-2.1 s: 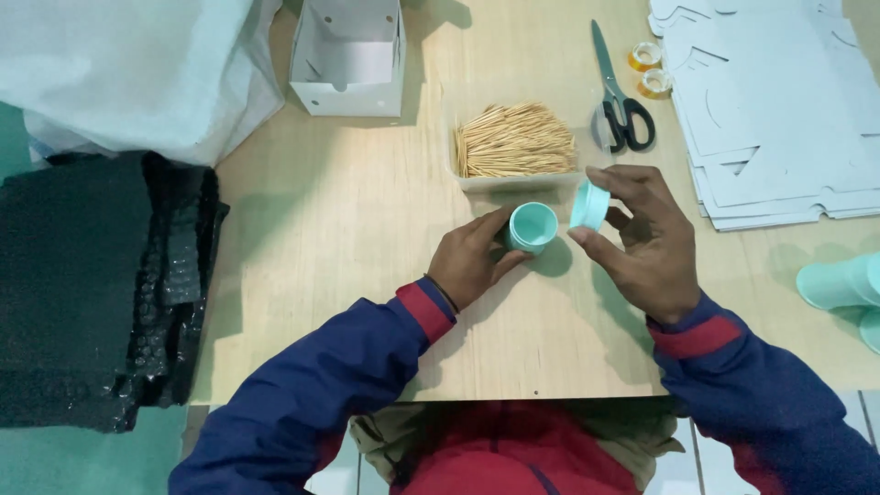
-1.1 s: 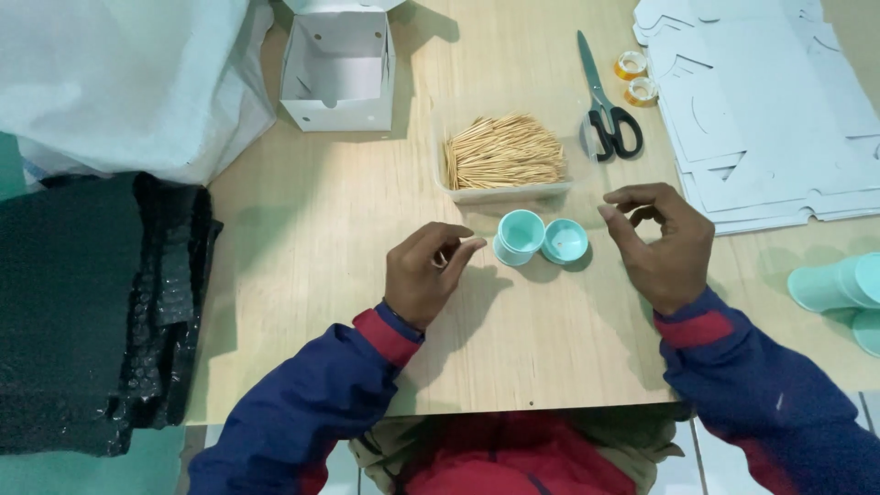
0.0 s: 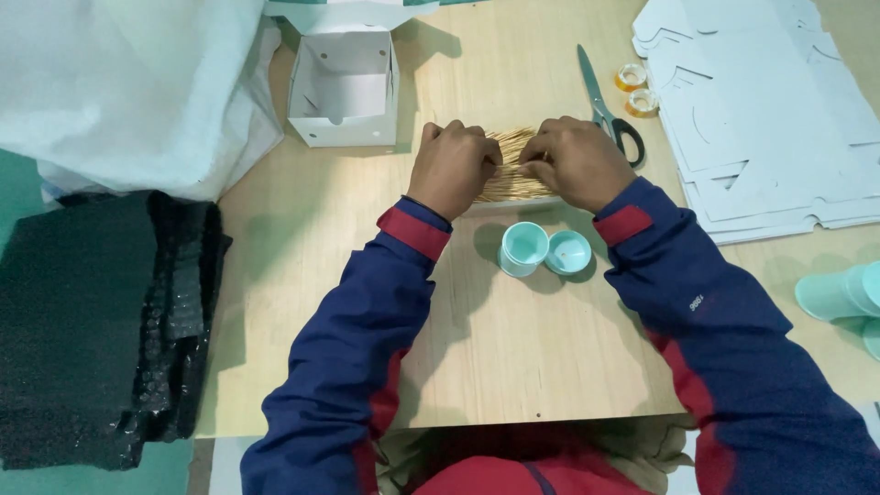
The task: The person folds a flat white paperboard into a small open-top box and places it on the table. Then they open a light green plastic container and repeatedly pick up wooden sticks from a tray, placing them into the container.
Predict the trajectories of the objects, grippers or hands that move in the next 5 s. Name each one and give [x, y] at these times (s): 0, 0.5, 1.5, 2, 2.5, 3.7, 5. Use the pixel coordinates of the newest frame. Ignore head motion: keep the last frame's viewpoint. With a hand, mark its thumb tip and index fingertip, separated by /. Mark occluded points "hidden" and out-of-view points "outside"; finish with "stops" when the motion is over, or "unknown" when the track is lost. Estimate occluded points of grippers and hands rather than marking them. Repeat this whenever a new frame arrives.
small bunch of wooden sticks: hidden [511, 142] [517, 138] [520, 129] stops
left hand: [490, 170]/[494, 165] [497, 166]/[501, 155] [511, 150]/[504, 148] [513, 142]/[504, 142] [515, 143]/[508, 145] [517, 137]/[514, 135] [521, 143]/[506, 142]
right hand: [526, 167]/[527, 162] [527, 150]/[528, 149] [525, 125]/[529, 99] [523, 127]/[533, 100] [513, 136]/[523, 109] [519, 124]/[529, 85] [518, 130]/[535, 86]

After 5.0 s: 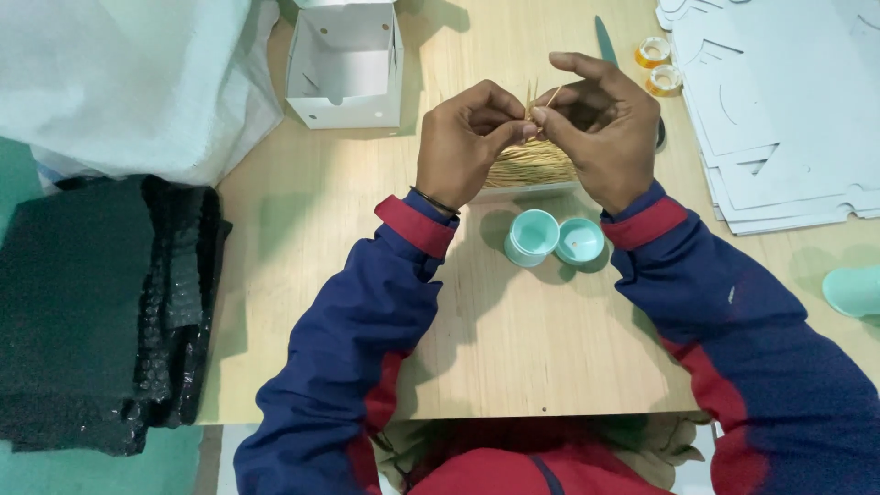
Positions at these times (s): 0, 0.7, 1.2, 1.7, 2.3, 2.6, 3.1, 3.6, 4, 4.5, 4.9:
small bunch of wooden sticks: [535, 107] [534, 112] [542, 178] [540, 210] [538, 221] [527, 228] stops
small bunch of wooden sticks: hidden hidden hidden hidden hidden hidden hidden hidden [523, 123] [529, 106] [526, 110]
left hand: [535, 125]/[519, 123] [540, 134]/[522, 119] [543, 196]/[548, 152] [545, 220]/[549, 196] [535, 221]/[541, 216] [527, 212]/[532, 207] [500, 134]/[504, 138] [502, 148]/[502, 144] [501, 124]/[507, 131] [528, 123]/[522, 120] [529, 120]/[521, 122]
right hand: [532, 111]/[551, 61] [528, 122]/[543, 78] [550, 182]/[551, 163] [557, 205]/[552, 196] [544, 209]/[541, 205] [546, 202]/[547, 197] [549, 139]/[541, 133] [539, 145]/[537, 140] [529, 124]/[537, 120] [523, 108]/[535, 78] [526, 107]/[536, 89]

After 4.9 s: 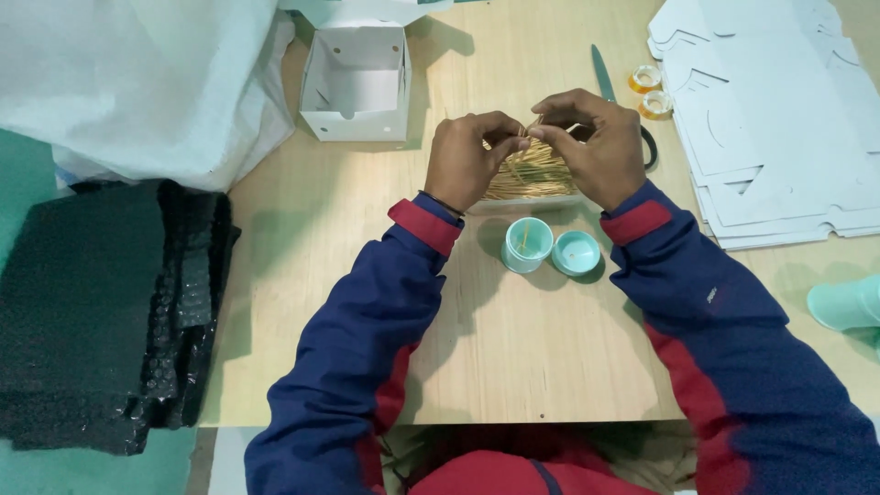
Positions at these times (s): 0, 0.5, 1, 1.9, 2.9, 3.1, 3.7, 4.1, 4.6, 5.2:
small bunch of wooden sticks: [527, 132] [527, 139] [532, 140] [529, 134] [540, 228] [538, 236] [536, 243] hidden hidden hidden
left hand: [529, 141]/[522, 143] [529, 143]/[522, 141] [532, 137]/[522, 132] [538, 137]/[514, 112] [535, 232]/[534, 224] [534, 233]/[536, 229] [520, 159]/[526, 155] [513, 164]/[517, 161] [513, 155]/[515, 156] [502, 146]/[508, 155]
right hand: [527, 129]/[536, 113] [527, 134]/[546, 107] [531, 125]/[539, 105] [533, 128]/[540, 110] [545, 220]/[539, 217] [544, 225]/[540, 222] [560, 146]/[553, 140] [541, 169]/[537, 166] [541, 154]/[543, 152] [524, 137]/[547, 118]

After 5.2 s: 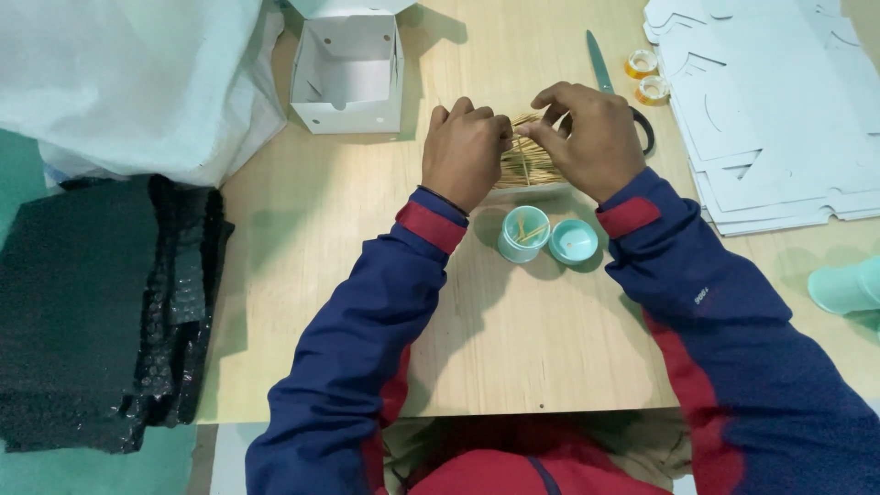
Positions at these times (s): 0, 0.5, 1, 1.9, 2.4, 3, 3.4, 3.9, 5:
small bunch of wooden sticks: [523, 124] [519, 130] [507, 106] [505, 100] [513, 101] [525, 108] [524, 114] [524, 110] [536, 180]
left hand: [495, 135]/[501, 145] [495, 133]/[499, 140] [494, 119]/[491, 121] [507, 105]/[502, 108] [516, 113]/[512, 117] [525, 124]/[522, 128] [526, 127]/[520, 126] [525, 121]/[516, 120] [535, 190]/[543, 160]
right hand: [517, 125]/[539, 106] [520, 153]/[526, 120] [527, 161]/[524, 156] [524, 115]/[528, 119] [525, 108]/[533, 87] [526, 108]/[531, 79] [524, 111]/[520, 85] [524, 110]/[522, 88] [542, 181]/[550, 155]

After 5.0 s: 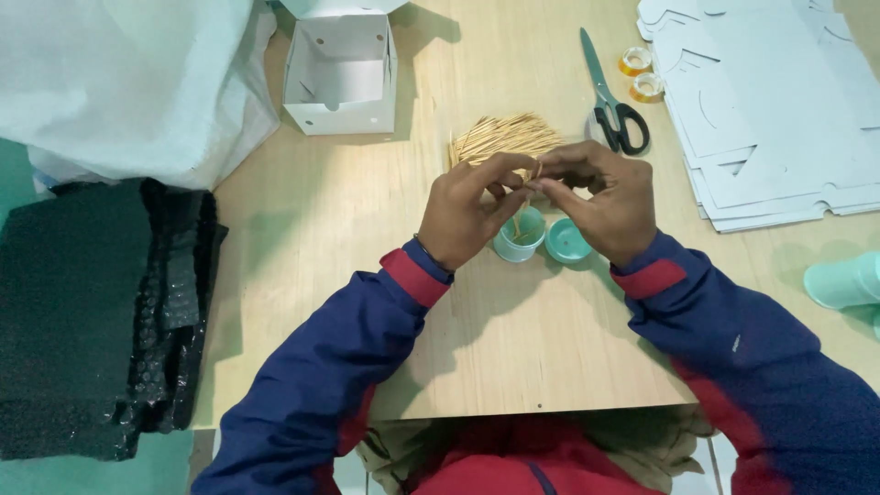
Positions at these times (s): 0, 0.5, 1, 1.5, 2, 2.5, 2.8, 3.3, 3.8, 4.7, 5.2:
small bunch of wooden sticks: [532, 180] [529, 217] [522, 227] hidden hidden hidden hidden hidden hidden hidden hidden
small bunch of wooden sticks: hidden hidden hidden hidden [514, 140] [512, 128] [521, 114] [526, 110] [521, 115] [503, 110] [498, 107]
left hand: [531, 191]/[539, 161] [523, 218]/[529, 208] [509, 160]/[516, 154] [493, 157]/[501, 150] [493, 145]/[500, 142] [495, 133]/[496, 131] [499, 125]/[499, 127] [525, 132]/[518, 127] [521, 131]/[509, 93] [505, 117]/[503, 119] [500, 115]/[498, 118]
right hand: [538, 181]/[545, 155] [530, 205]/[526, 200] [548, 141]/[546, 137] [529, 159]/[524, 154] [533, 149]/[531, 147] [530, 129]/[530, 126] [528, 114]/[532, 117] [520, 111]/[527, 112] [517, 112]/[539, 47] [518, 163]/[512, 164] [521, 138]/[528, 138]

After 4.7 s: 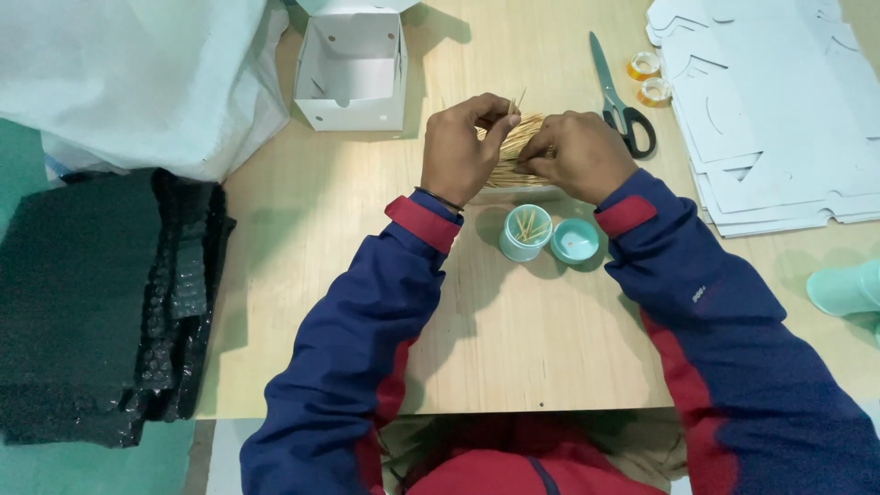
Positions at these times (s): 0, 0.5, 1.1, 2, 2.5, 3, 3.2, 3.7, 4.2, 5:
small bunch of wooden sticks: [513, 110] [508, 106] [512, 95] [536, 113] [538, 134] [537, 189] [535, 206] [533, 227] [530, 228] hidden
left hand: [515, 117]/[513, 119] [509, 114]/[508, 117] [519, 101]/[520, 100] [541, 127]/[530, 119] [543, 157]/[541, 113] [540, 202]/[547, 178] [534, 214]/[540, 192] [529, 221]/[531, 213] [507, 144]/[511, 142] [498, 140]/[506, 147]
right hand: [525, 163]/[519, 164] [530, 139]/[536, 138] [524, 118]/[530, 119] [540, 101]/[544, 84] [547, 132]/[555, 108] [547, 194]/[553, 182] [543, 204]/[544, 200] [537, 215]/[537, 215] [558, 128]/[557, 123] [532, 143]/[537, 135]

